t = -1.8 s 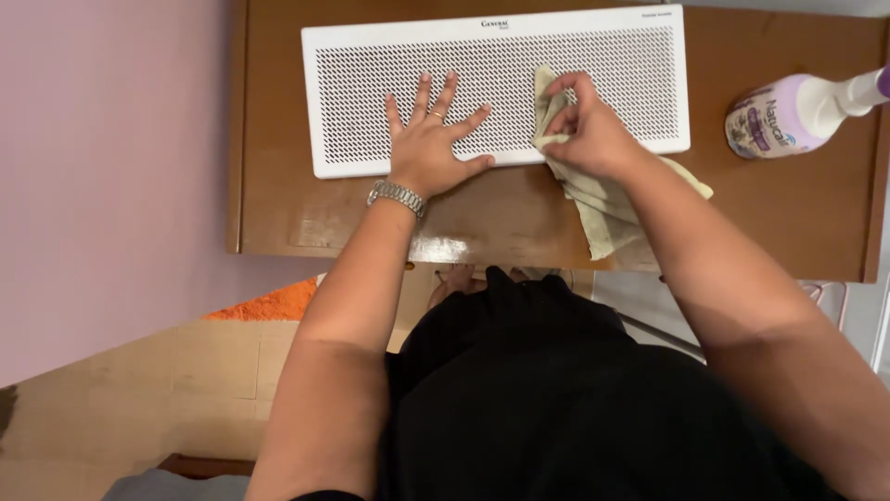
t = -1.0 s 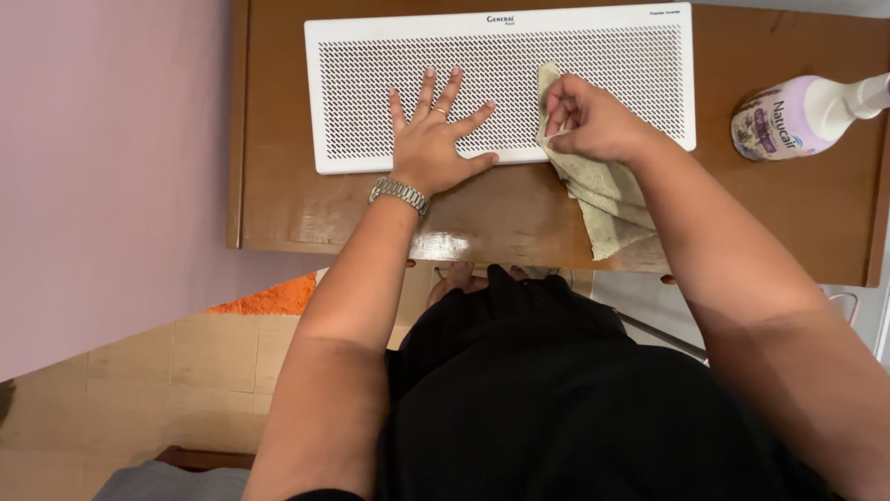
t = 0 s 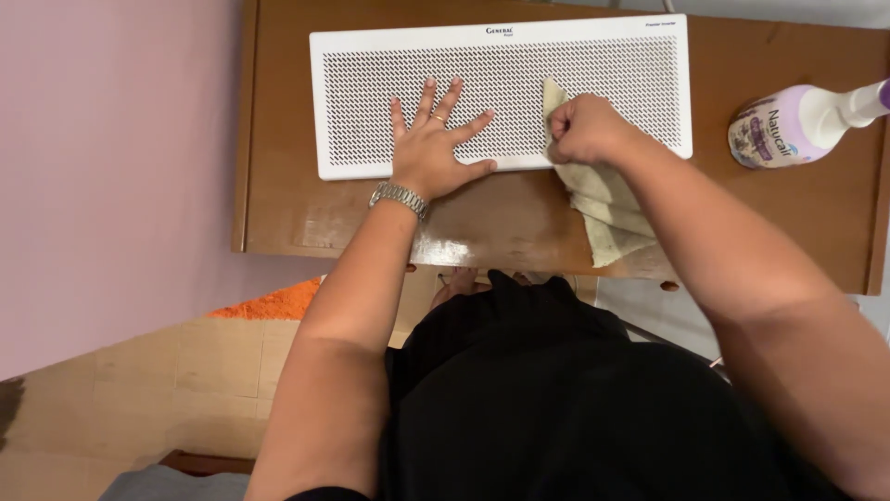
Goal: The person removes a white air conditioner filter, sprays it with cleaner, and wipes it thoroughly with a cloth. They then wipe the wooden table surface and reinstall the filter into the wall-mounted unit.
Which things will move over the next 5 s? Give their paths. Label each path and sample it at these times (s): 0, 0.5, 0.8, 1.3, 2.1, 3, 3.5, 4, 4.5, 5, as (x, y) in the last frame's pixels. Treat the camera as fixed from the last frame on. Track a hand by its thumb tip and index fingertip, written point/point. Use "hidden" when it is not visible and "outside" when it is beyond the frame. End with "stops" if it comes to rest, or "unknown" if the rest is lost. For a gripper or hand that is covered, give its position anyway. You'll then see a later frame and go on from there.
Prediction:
pale yellow-green cloth: (601, 195) (524, 216) (415, 239) (385, 206) (356, 199) (345, 216) (389, 124) (290, 196) (293, 140) (383, 173)
left hand: (498, 163)/(492, 113) (473, 173)/(478, 115) (338, 188)/(306, 192) (428, 183)/(432, 164) (418, 184)/(416, 145) (301, 141)/(288, 140) (477, 70)/(488, 63) (357, 162)/(365, 148) (322, 74)/(323, 67) (473, 152)/(482, 142)
right hand: (559, 157)/(567, 147) (502, 168)/(515, 144) (478, 149)/(475, 112) (482, 158)/(488, 113) (504, 170)/(510, 87) (528, 176)/(487, 123) (526, 179)/(492, 122) (528, 171)/(489, 125) (529, 170)/(489, 123) (524, 186)/(514, 170)

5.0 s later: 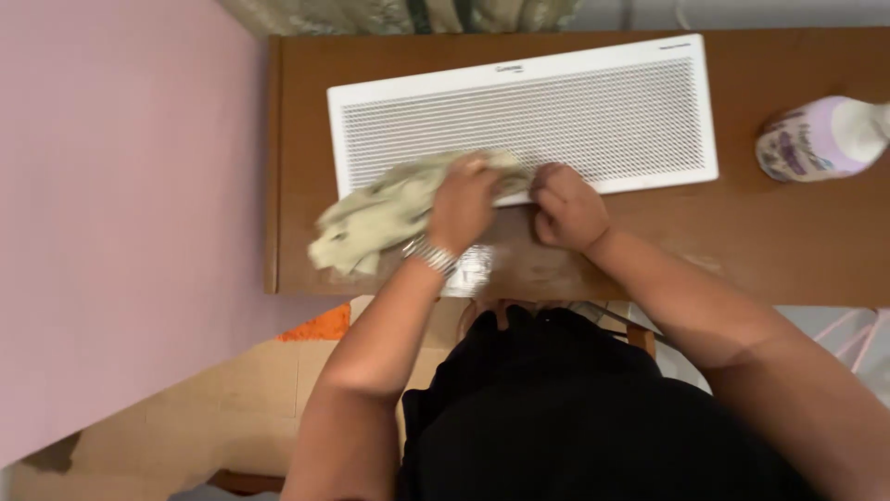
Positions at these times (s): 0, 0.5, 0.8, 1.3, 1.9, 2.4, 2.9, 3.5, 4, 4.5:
white air conditioner filter grille: (521, 129) (513, 131) (520, 126) (511, 128) (514, 128) (509, 123) (502, 128) (550, 102) (759, 2) outside
pale yellow-green cloth: (403, 206) (528, 124) (540, 116) (545, 127) (535, 125) (505, 145) (497, 161) (488, 222) (562, 240) (562, 240)
left hand: (489, 180)/(498, 169) (645, 156)/(654, 156) (665, 150)/(669, 149) (663, 183)/(663, 178) (635, 176)/(640, 170) (626, 180)/(627, 170) (599, 194)/(602, 185) (617, 256)/(625, 238) (455, 161)/(459, 144) (604, 11)/outside
right hand: (543, 209)/(533, 195) (540, 222)/(542, 212) (542, 215)/(542, 213) (529, 222)/(539, 222) (537, 221)/(536, 214) (686, 155)/(700, 127) (693, 152)/(698, 129) (748, 89)/(741, 98) outside outside

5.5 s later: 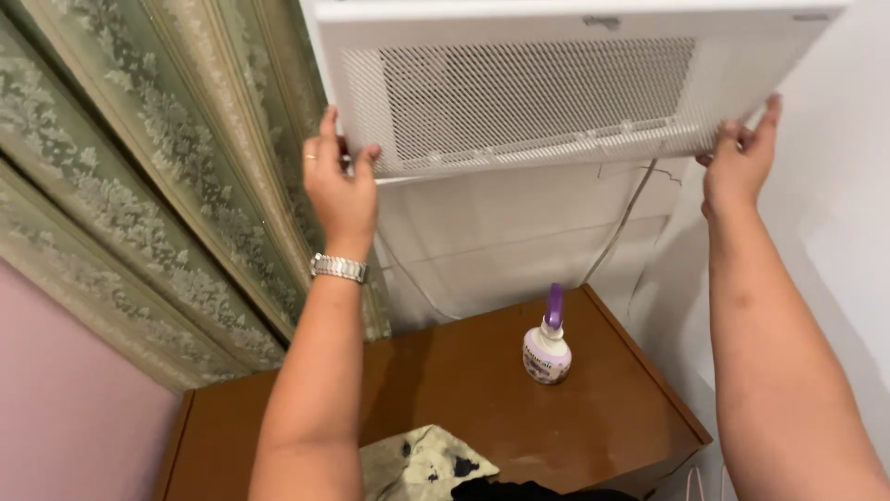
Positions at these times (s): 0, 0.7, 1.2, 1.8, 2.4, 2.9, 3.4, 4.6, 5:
white air conditioner filter grille: (549, 90) (525, 81) (517, 87) (531, 111) (522, 109) (518, 98) (520, 102) (527, 78) (525, 81)
left hand: (372, 147)/(332, 111) (353, 134)/(318, 108) (358, 138)/(320, 110) (363, 170)/(332, 150) (355, 145)/(335, 133) (354, 116)/(337, 94) (357, 123)/(329, 97) (393, 92)/(400, 28) (388, 96)/(398, 31)
right hand: (727, 125)/(774, 102) (693, 72)/(731, 49) (688, 84)/(727, 59) (700, 115)/(736, 88) (705, 85)/(733, 70) (691, 81)/(709, 62) (696, 89)/(728, 67) (667, 76)/(655, 9) (685, 80)/outside

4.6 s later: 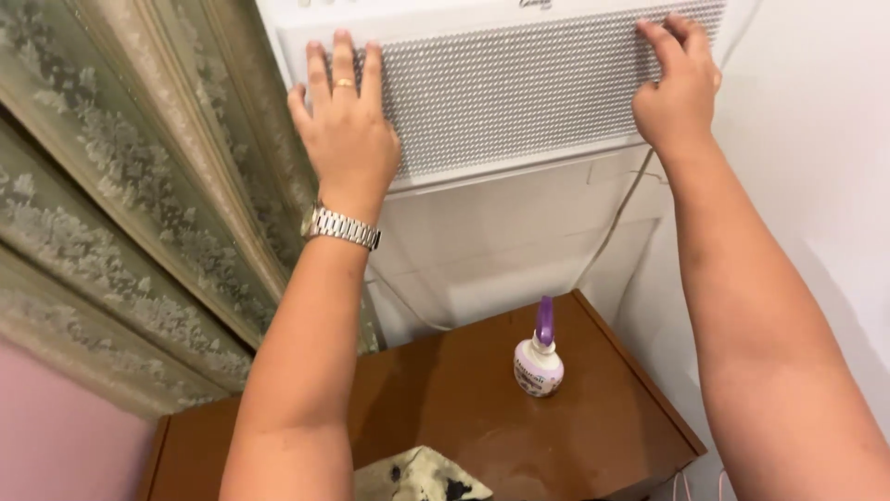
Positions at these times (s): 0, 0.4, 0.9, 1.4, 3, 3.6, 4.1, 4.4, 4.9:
white air conditioner filter grille: (512, 90) (510, 93) (506, 126) hidden hidden hidden hidden hidden hidden
pale yellow-green cloth: (414, 479) (414, 479) (414, 479) outside (408, 452) (551, 422) (561, 372) (547, 380) (554, 422)
spray bottle with purple trigger: (540, 356) (540, 356) (540, 356) (539, 362) (609, 410) (674, 443) (683, 453) (701, 444) (694, 437)
left hand: (366, 114)/(371, 44) (360, 118)/(369, 47) (415, 294)/(422, 274) outside/(437, 486) (478, 434)/(482, 409) (646, 446)/(649, 419) (569, 335)/(576, 312) (586, 358)/(598, 327) (649, 462)/(647, 456)
right hand: (661, 90)/(649, 19) (679, 93)/(684, 7) (568, 233)/(548, 214) (550, 367)/(561, 305) (589, 397)/(599, 352) (640, 405)/(652, 394) (643, 420)/(653, 405) (664, 408)/(682, 399) (662, 405)/(683, 391)

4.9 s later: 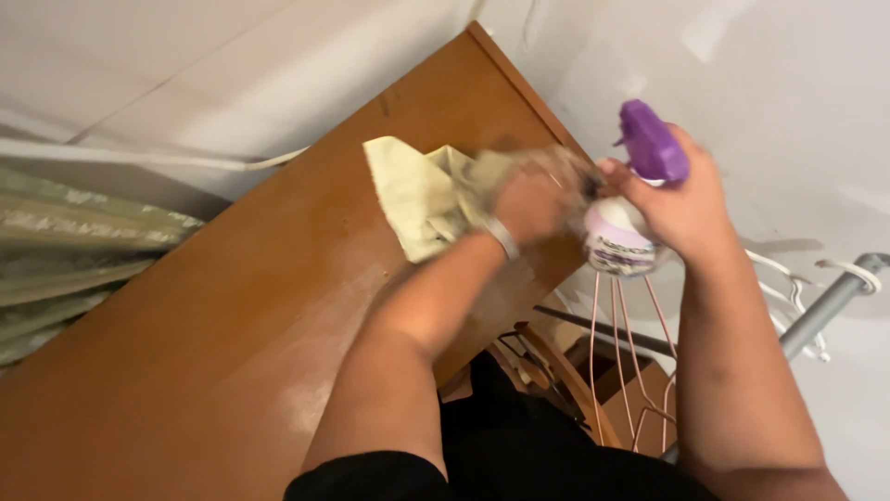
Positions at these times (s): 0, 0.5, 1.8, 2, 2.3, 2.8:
pale yellow-green cloth: (459, 195) (349, 199) (166, 426) (145, 456) outside outside
spray bottle with purple trigger: (630, 202) (484, 265) (179, 431) (175, 427) (170, 422) (165, 433)
left hand: (564, 206)/(561, 198) (387, 160)/(356, 131) (246, 350)/(227, 326) (215, 381)/(194, 365) outside (321, 414)/(320, 391)
right hand: (592, 171)/(618, 139) (443, 249)/(463, 208) (169, 420)/(161, 376) (164, 412)/(164, 362) (156, 410)/(163, 369) (145, 428)/(150, 372)

